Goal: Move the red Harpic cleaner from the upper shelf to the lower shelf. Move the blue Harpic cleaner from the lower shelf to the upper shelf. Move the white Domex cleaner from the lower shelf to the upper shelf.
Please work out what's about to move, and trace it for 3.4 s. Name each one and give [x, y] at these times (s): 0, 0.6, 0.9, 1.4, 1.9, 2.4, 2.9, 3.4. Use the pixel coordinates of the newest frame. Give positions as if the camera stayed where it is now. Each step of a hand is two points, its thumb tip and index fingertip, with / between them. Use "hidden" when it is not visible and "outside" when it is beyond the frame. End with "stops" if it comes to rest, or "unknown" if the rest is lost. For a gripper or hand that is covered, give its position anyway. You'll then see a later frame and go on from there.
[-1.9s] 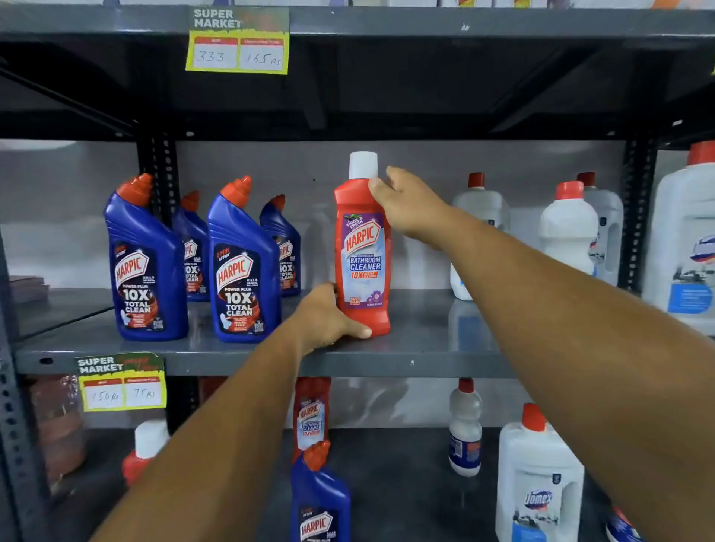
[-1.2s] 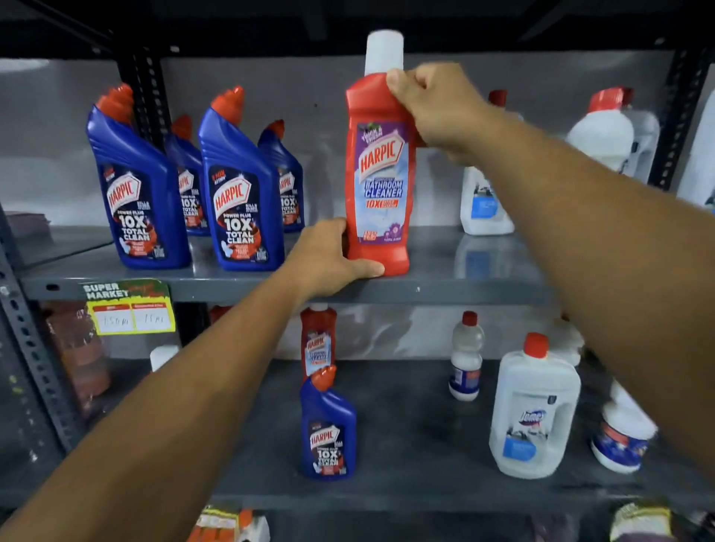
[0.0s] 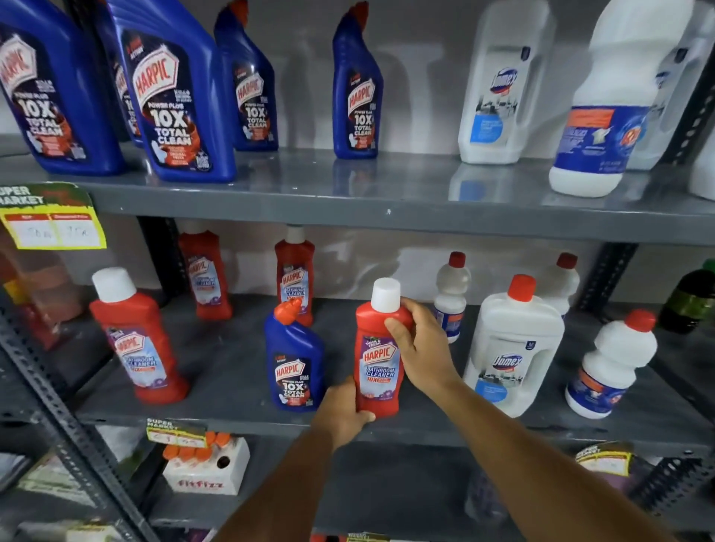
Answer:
red Harpic bathroom cleaner bottle: [380, 355] [371, 350] [371, 350] [371, 350] [371, 350] [371, 350] [369, 352] [283, 346]
blue Harpic toilet cleaner bottle: [293, 361] [290, 362] [293, 361] [305, 186] [352, 85] [351, 78] stops
left hand: [374, 412]/[364, 379] [276, 415]/[276, 380] [276, 412]/[280, 381] [289, 308]/[302, 252] [328, 192]/[330, 161] [301, 217]/[289, 173] [348, 414]/[369, 368] [272, 404]/[287, 359]
right hand: [386, 319]/[393, 302] [271, 340]/[291, 316] [275, 334]/[290, 322] [257, 65]/[256, 85] outside/[336, 25] [357, 106]/[364, 83] [375, 307]/[378, 307] [282, 305]/[289, 302]

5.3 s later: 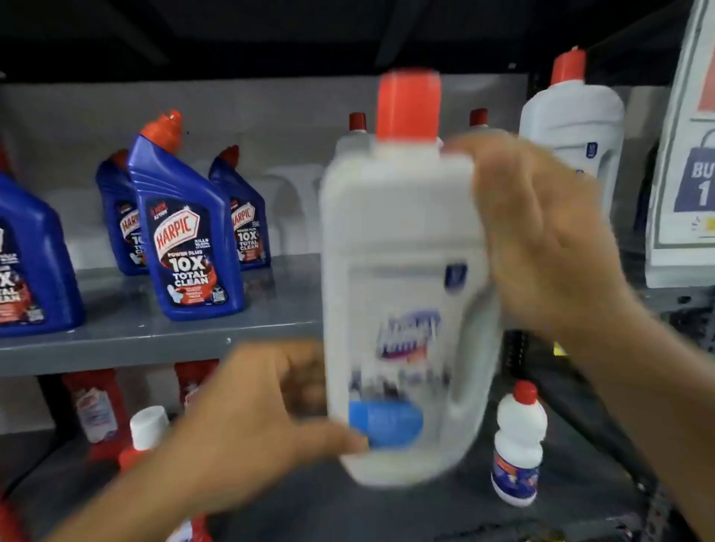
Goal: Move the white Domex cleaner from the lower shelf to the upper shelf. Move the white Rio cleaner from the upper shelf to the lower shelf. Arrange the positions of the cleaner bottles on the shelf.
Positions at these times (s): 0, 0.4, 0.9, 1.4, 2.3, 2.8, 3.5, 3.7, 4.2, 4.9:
large white Domex cleaner bottle: [409, 302] [317, 189] [327, 197] [327, 196] [327, 196] [327, 196] [353, 192] [393, 191] stops
small white Rio bottle with red cap: [419, 210] [419, 210] [419, 210] [435, 206] [407, 457] [401, 462] [400, 454] stops
left hand: [358, 479]/[378, 403] [306, 284]/[309, 247] [322, 286]/[297, 288] [468, 311]/[431, 264] [419, 524]/[401, 478] [412, 514]/[384, 463] [345, 266]/[354, 261] [372, 274]/[379, 265] [89, 275]/[20, 247] [65, 466]/[47, 403]
right hand: [470, 140]/[443, 216] [308, 43]/[340, 97] [349, 102]/[368, 99] [415, 112]/[416, 118] [396, 411]/[411, 412] [388, 421]/[386, 392] [404, 229]/[414, 177] [430, 228]/[442, 177] [241, 269]/[238, 201] [198, 444]/[173, 390]

